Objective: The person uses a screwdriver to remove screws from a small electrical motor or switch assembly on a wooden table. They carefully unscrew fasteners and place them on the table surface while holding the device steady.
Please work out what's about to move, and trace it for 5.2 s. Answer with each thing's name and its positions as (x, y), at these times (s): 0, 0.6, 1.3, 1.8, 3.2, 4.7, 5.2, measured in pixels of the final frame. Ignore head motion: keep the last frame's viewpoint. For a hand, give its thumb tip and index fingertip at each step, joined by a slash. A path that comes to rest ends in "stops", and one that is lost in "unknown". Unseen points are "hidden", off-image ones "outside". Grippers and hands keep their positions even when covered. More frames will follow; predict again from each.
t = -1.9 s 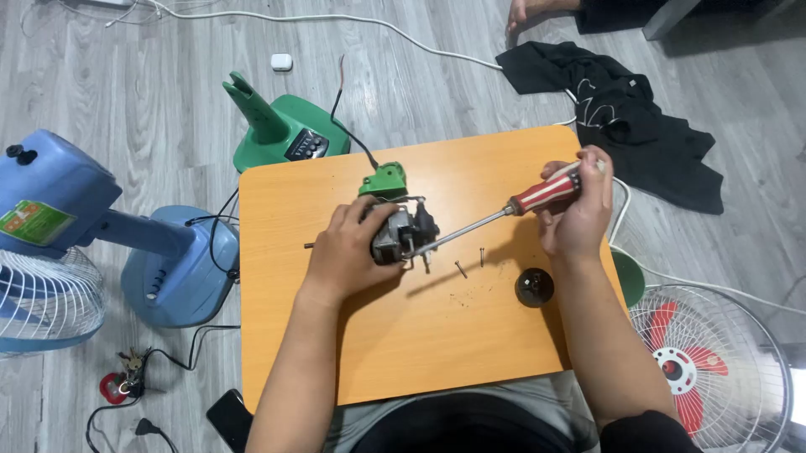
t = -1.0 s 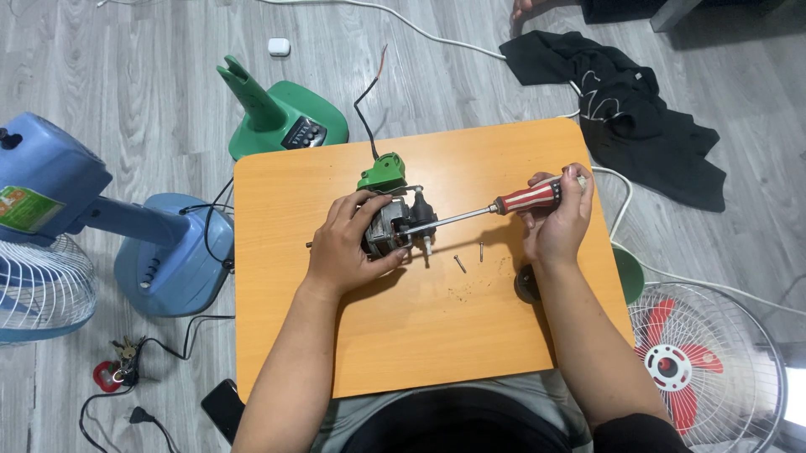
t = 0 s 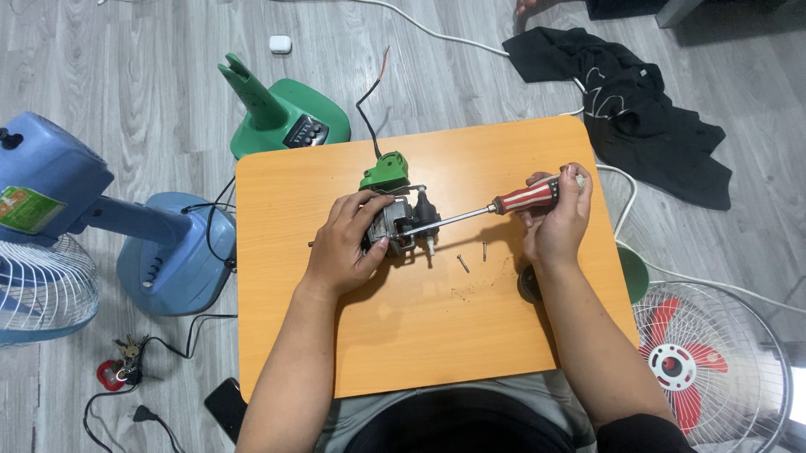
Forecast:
right hand: (577, 169)/(573, 167) (577, 169)/(572, 169) (569, 202)/(580, 169) (584, 197)/(568, 165) (558, 197)/(583, 172) (560, 208)/(581, 179) (560, 211)/(584, 167)

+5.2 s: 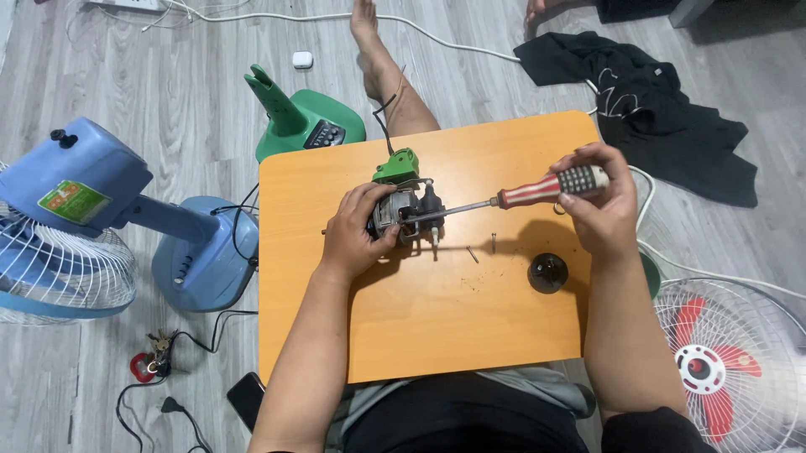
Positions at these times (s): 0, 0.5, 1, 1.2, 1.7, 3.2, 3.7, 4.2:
left hand: (402, 232)/(396, 189) (400, 235)/(394, 190) (394, 242)/(395, 188) (382, 240)/(383, 186) (372, 238)/(378, 194) (395, 234)/(391, 191) stops
right hand: (560, 194)/(583, 151) (571, 183)/(581, 152) (577, 182)/(590, 147) (571, 192)/(596, 168) (573, 180)/(582, 159) (575, 175)/(576, 153) (551, 186)/(579, 184) (554, 180)/(578, 179)

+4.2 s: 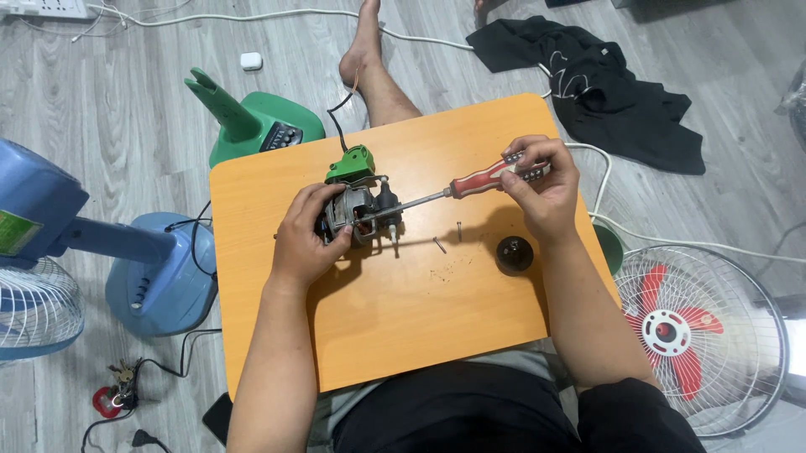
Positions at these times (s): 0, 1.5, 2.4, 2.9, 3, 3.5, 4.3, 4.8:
right hand: (503, 168)/(526, 165) (517, 165)/(523, 145) (528, 156)/(552, 170) (532, 151)/(536, 147) (517, 158)/(544, 148) (555, 147)/(514, 141) (485, 181)/(537, 140) (492, 188)/(543, 143)

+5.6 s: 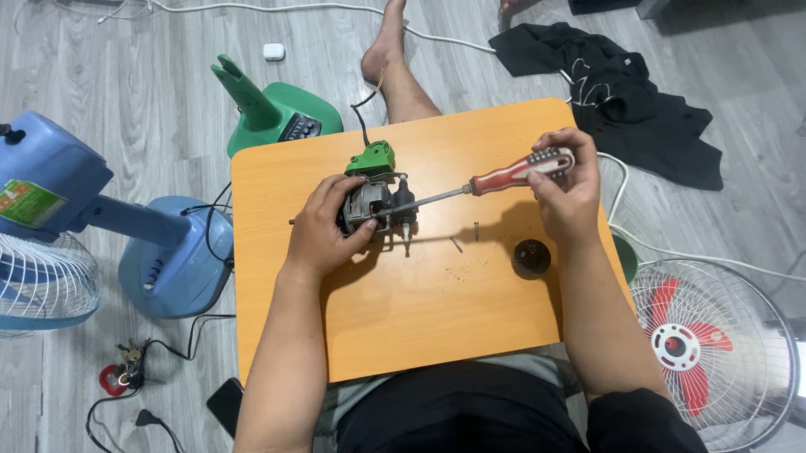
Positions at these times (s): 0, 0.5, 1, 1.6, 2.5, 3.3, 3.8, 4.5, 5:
red and white flag-pattern screwdriver: (477, 186) (478, 187) (478, 178) (479, 184) (494, 181) (512, 163) (503, 168) (497, 176) (489, 181)
left hand: (375, 227)/(365, 182) (375, 229)/(364, 182) (377, 228)/(366, 182) (377, 220)/(372, 202) (380, 218)/(379, 215) (385, 216)/(383, 215) (385, 217)/(384, 214) (393, 228)/(384, 204) (377, 223)/(378, 201)
right hand: (529, 170)/(558, 137) (546, 153)/(539, 149) (534, 159)/(555, 126) (532, 157)/(548, 149) (563, 152)/(573, 150) (587, 139)/(595, 139) (581, 138)/(589, 139) (567, 140)/(576, 141) (552, 146)/(564, 146)

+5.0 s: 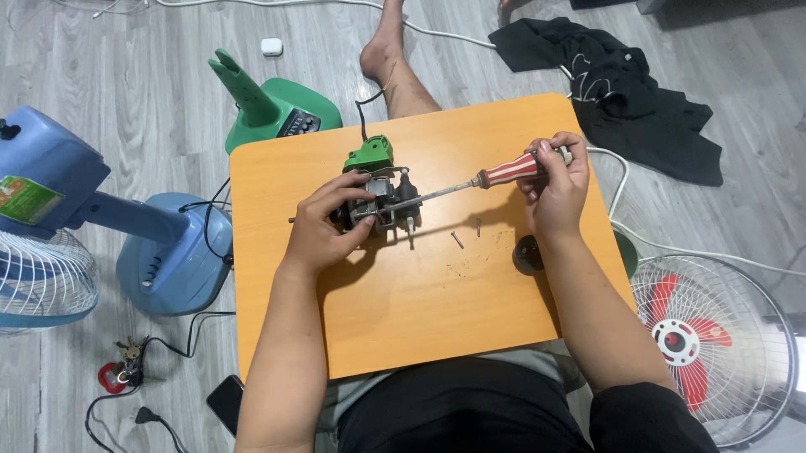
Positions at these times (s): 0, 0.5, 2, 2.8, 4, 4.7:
right hand: (547, 143)/(560, 143) (543, 143)/(555, 144) (539, 151)/(542, 146) (533, 154)/(539, 149) (536, 171)/(537, 162) (537, 154)/(529, 143)

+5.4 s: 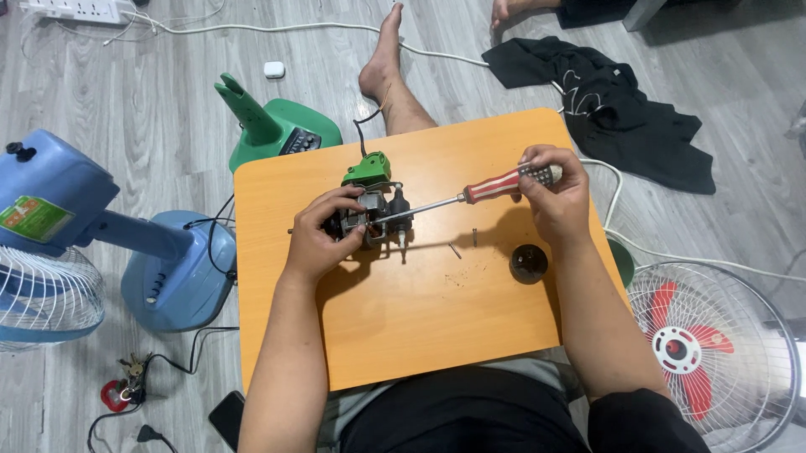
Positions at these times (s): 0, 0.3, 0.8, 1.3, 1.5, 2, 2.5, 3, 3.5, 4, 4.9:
red and white flag-pattern screwdriver: (472, 194) (473, 192) (477, 197) (529, 183) (516, 187) (505, 188) (492, 192) (485, 192) stops
left hand: (365, 230)/(363, 211) (366, 230)/(366, 211) (370, 231)/(372, 213) (378, 225)/(383, 221) stops
right hand: (520, 177)/(537, 166) (533, 164)/(529, 155) (519, 181)/(541, 177) (585, 152)/(597, 146) (574, 155)/(587, 147) (561, 158)/(576, 151) (542, 159)/(561, 156) (532, 159)/(554, 156) stops

